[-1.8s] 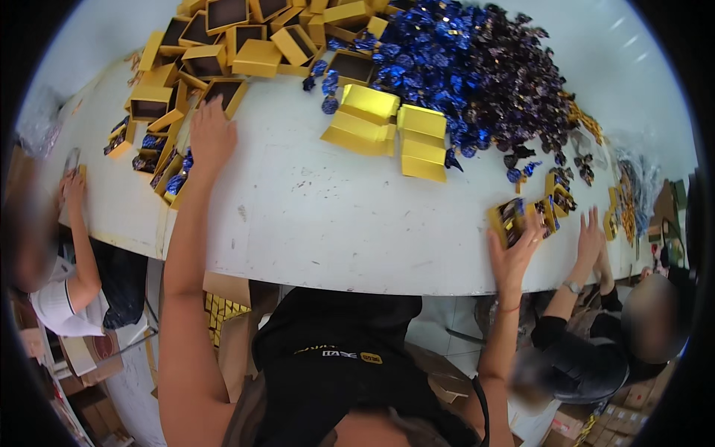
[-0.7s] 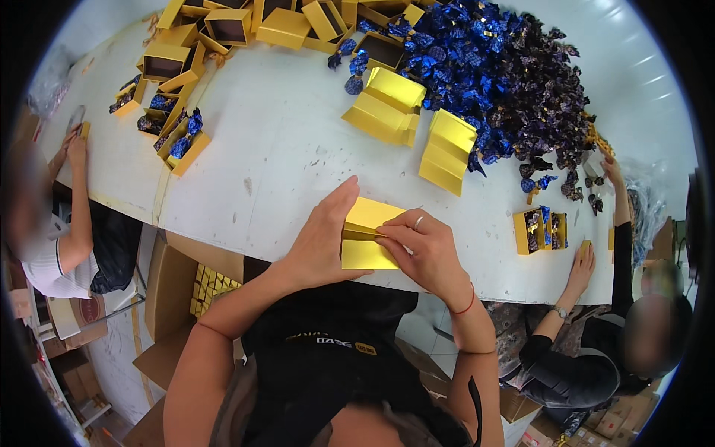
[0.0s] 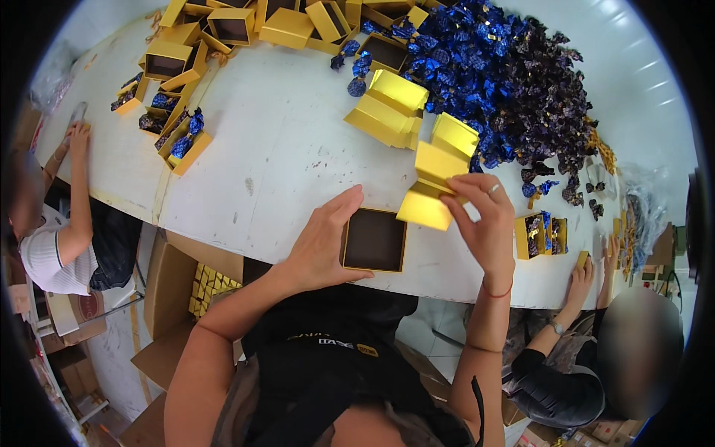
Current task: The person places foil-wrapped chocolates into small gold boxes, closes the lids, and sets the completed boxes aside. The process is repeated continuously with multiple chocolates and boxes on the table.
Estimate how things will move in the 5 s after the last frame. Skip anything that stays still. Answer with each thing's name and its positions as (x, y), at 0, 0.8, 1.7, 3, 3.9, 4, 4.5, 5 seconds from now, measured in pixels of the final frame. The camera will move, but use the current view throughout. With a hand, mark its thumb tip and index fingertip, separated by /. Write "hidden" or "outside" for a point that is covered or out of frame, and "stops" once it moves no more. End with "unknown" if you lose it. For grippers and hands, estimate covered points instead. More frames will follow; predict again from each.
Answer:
small gold box: (374, 240) (362, 241) (374, 239) (370, 274) (526, 243) stops
small gold box: hidden hidden hidden hidden (324, 223) (337, 224) (353, 238) (375, 245)
folded gold card insert: (431, 187) (363, 241) (372, 241) hidden hidden hidden hidden hidden
folded gold card insert: hidden (426, 193) (426, 193) (426, 193) (434, 190) (436, 187) (342, 253) (367, 243)
left hand: (368, 273)/(361, 199) (364, 270)/(362, 217) (362, 236)/(354, 192) (369, 260)/(376, 251) (319, 195)/(318, 185) (339, 210)/(336, 181) (347, 274)/(345, 185) (352, 244)/(361, 237)
right hand: (448, 198)/(453, 184) (375, 247)/(374, 243) (437, 197)/(446, 181) (368, 302)/(377, 281) (433, 201)/(435, 184) (439, 201)/(441, 187) (356, 251)/(358, 249) (482, 155)/(487, 136)

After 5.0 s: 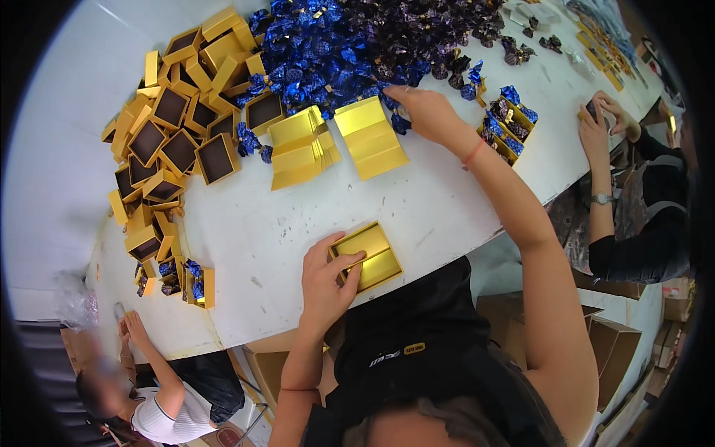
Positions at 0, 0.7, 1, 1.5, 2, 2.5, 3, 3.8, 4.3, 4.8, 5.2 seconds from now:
small gold box: (366, 257) (370, 256) (369, 261) (368, 258) (371, 256) (368, 255) (368, 257) (495, 112) stops
small gold box: (218, 159) (218, 159) (218, 159) (218, 159) (218, 159) (218, 159) (218, 159) (212, 160) (271, 254) (358, 257) (361, 255)
folded gold card insert: hidden hidden hidden hidden hidden hidden hidden hidden (375, 153) (359, 256) (365, 253)
blue foil-wrapped chocolate: hidden (379, 94) (340, 257) (373, 243) (377, 241) (376, 239) (377, 239) hidden hidden hidden hidden
blue foil-wrapped chocolate: hidden hidden hidden (397, 107) (360, 168) (468, 62) (395, 301) (469, 167) (395, 140) (406, 270) (385, 272)
left hand: (356, 267)/(359, 256) (360, 264)/(356, 249) (359, 260)/(335, 235) (359, 262)/(357, 251) (354, 259)/(358, 249) (352, 257)/(358, 247) (356, 258)/(361, 247) (233, 179)/(226, 175) (285, 292)/(263, 267) (369, 282)/(326, 217) (367, 286)/(348, 241)
right hand: (401, 105)/(388, 89) (376, 115)/(383, 102) (365, 253)/(371, 244) (406, 107)/(403, 97) (374, 184)/(374, 158) (440, 70)/(453, 71) (385, 271)/(369, 269) (458, 144)/(440, 119) (386, 158)/(371, 132) (376, 253)/(376, 244) (385, 250)/(384, 247)

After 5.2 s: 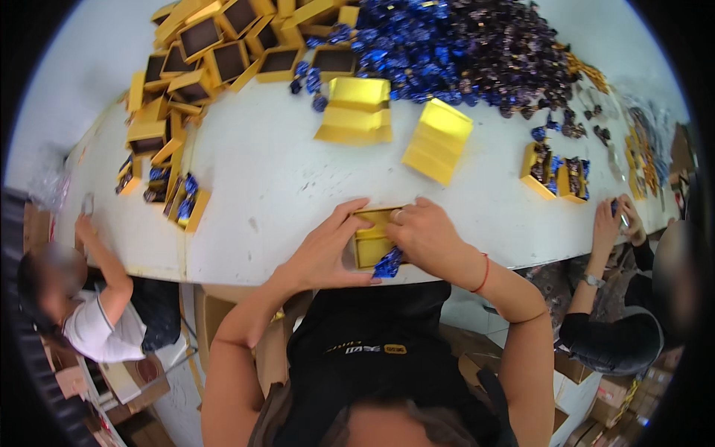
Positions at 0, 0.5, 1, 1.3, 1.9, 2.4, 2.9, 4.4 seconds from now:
small gold box: (382, 238) (378, 241) (380, 237) (378, 233) (379, 234) (373, 237) (469, 224) (549, 154)
small gold box: (228, 61) (228, 61) (228, 61) (228, 61) (228, 61) (228, 61) (228, 61) (382, 215)
blue foil-wrapped chocolate: (388, 264) (364, 227) (379, 218) (376, 211) (381, 212) (383, 219) (470, 207) hidden
dark purple foil-wrapped chocolate: hidden hidden hidden hidden (503, 101) (369, 257) (464, 229) hidden
left hand: (366, 270)/(368, 219) (369, 248)/(353, 209) (370, 247)/(369, 231) (362, 242)/(367, 221) (363, 237)/(373, 210) (367, 260)/(366, 229) (241, 98)/(224, 78) (368, 233)/(357, 187)
right hand: (396, 243)/(398, 239) (372, 254)/(381, 200) (409, 232)/(404, 205) (403, 208)/(394, 179) (490, 104)/(494, 103) (386, 283)/(366, 237) (465, 250)/(477, 202) (439, 148)/(441, 138)

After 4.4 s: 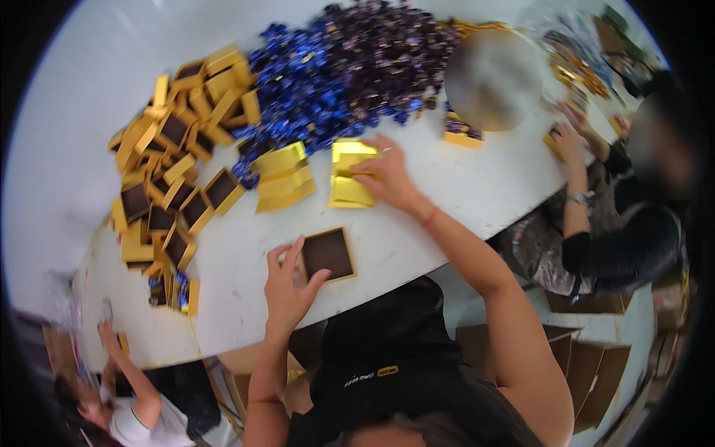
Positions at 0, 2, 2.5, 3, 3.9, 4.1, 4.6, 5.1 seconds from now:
small gold box: (327, 255) (333, 266) (328, 264) (324, 265) (340, 272) (422, 197) (444, 158) (444, 158)
small gold box: (222, 190) (222, 190) (222, 190) (222, 190) (222, 190) (226, 204) (298, 277) (323, 273)
folded gold card insert: (353, 179) (342, 274) (338, 270) (330, 267) hidden hidden hidden hidden
dark purple foil-wrapped chocolate: hidden (321, 251) (328, 232) (342, 247) (348, 262) (432, 188) hidden hidden
blue foil-wrapped chocolate: hidden hidden (349, 122) (323, 291) (348, 286) (425, 207) (453, 165) (453, 165)
left hand: (325, 274)/(300, 241) (336, 275)/(325, 264) (329, 272)/(323, 248) (321, 284)/(319, 263) (233, 228)/(221, 213) (232, 232)/(227, 221) (309, 311)/(288, 285) (342, 310)/(293, 244)
right hand: (357, 178)/(355, 170) (347, 263)/(344, 260) (353, 132)/(356, 122) (348, 285)/(333, 279) (366, 294)/(348, 269) (427, 221)/(432, 189) (355, 194)/(353, 161) (367, 190)/(362, 179)

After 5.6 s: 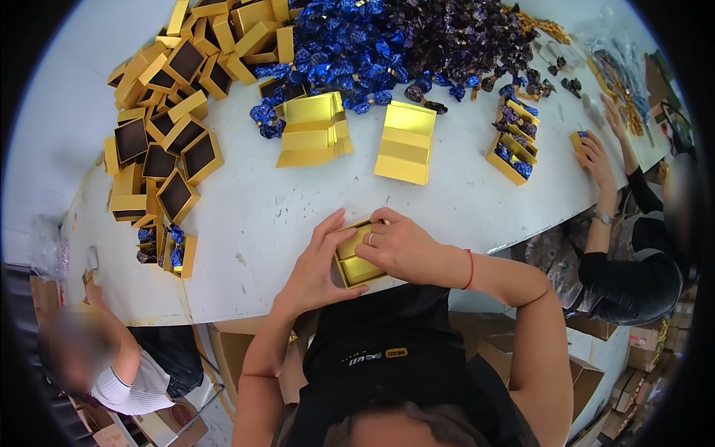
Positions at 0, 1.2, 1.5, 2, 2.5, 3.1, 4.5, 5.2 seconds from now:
small gold box: (363, 255) (367, 256) (367, 254) (369, 253) (369, 251) (370, 252) (464, 211) (525, 165)
folded gold card insert: (360, 257) (369, 261) (370, 260) (372, 258) (372, 257) (370, 262) (461, 220) hidden
dark purple foil-wrapped chocolate: hidden (375, 244) (375, 242) (375, 240) (373, 238) hidden (464, 193) hidden
blue foil-wrapped chocolate: hidden hidden hidden hidden (420, 80) (363, 245) (473, 213) (523, 167)
dark purple foil-wrapped chocolate: hidden hidden hidden (452, 65) (446, 98) hidden (509, 232) (454, 171)
left hand: (364, 287)/(353, 226) (363, 260)/(352, 246) (367, 265)/(351, 248) (374, 268)/(352, 246) (366, 261)/(348, 244) (361, 262)/(348, 240) (434, 229)/(442, 196) (236, 161)/(218, 137)
right hand: (374, 254)/(372, 250) (379, 176)/(380, 175) (428, 66)/(431, 53) (460, 63)/(458, 62) (437, 71)/(424, 70) (386, 241)/(379, 234) (482, 226)/(483, 210) (518, 183)/(529, 157)

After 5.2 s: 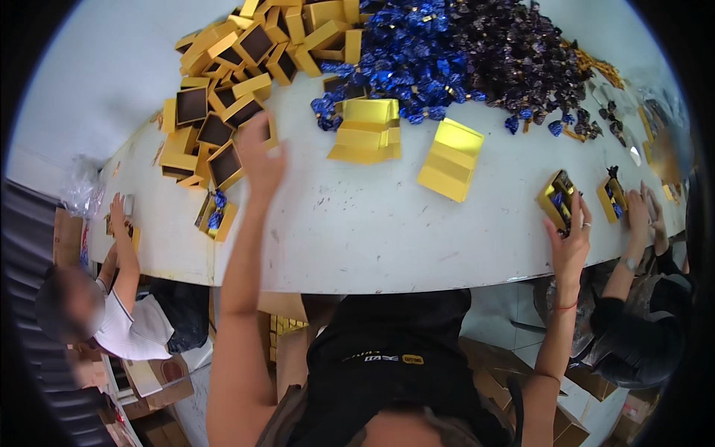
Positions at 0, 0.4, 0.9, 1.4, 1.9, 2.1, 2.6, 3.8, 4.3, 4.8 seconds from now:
small gold box: (560, 201) (576, 177) stops
small gold box: (259, 131) (276, 158) (369, 243) (395, 248) (399, 247) (379, 246) (394, 246) (274, 222) (174, 218) (175, 217)
small gold box: (226, 165) (226, 165) (226, 165) (226, 165) (226, 165) (226, 165) (226, 165) (226, 165) (226, 165) (323, 229)
stack of gold card inserts: (451, 160) (445, 157) (452, 153) (427, 164) (427, 164) (427, 164) (427, 164) (427, 164) (442, 166) (452, 162)
folded gold card insert: hidden (443, 165) (455, 161) (398, 248) (407, 249) (406, 250) (405, 253) (299, 216) hidden hidden
blue foil-wrapped chocolate: (557, 202) (574, 175) stops
dark purple foil-wrapped chocolate: (492, 193) (469, 162) (486, 160) (428, 250) (414, 217) (376, 249) (408, 230) (292, 200) hidden hidden
blue foil-wrapped chocolate: hidden hidden hidden hidden hidden hidden (424, 108) (271, 232) (169, 220) (173, 217)
left hand: (289, 145)/(276, 120) (287, 182)/(284, 177) (366, 289)/(338, 210) (392, 277)/(379, 212) (397, 255)/(388, 229) (400, 255)/(370, 215) (394, 252)/(395, 236) (319, 236)/(288, 199) (228, 195)/(208, 182) (329, 257)/(330, 250)
right hand: (550, 217)/(564, 193) (451, 175)/(460, 138) (464, 161)/(467, 148) (421, 252)/(416, 246) (396, 210)/(387, 175) (365, 286)/(351, 203) (436, 124)/(430, 114) (483, 166)/(482, 147) (465, 181)/(478, 143) (464, 170)/(468, 156)

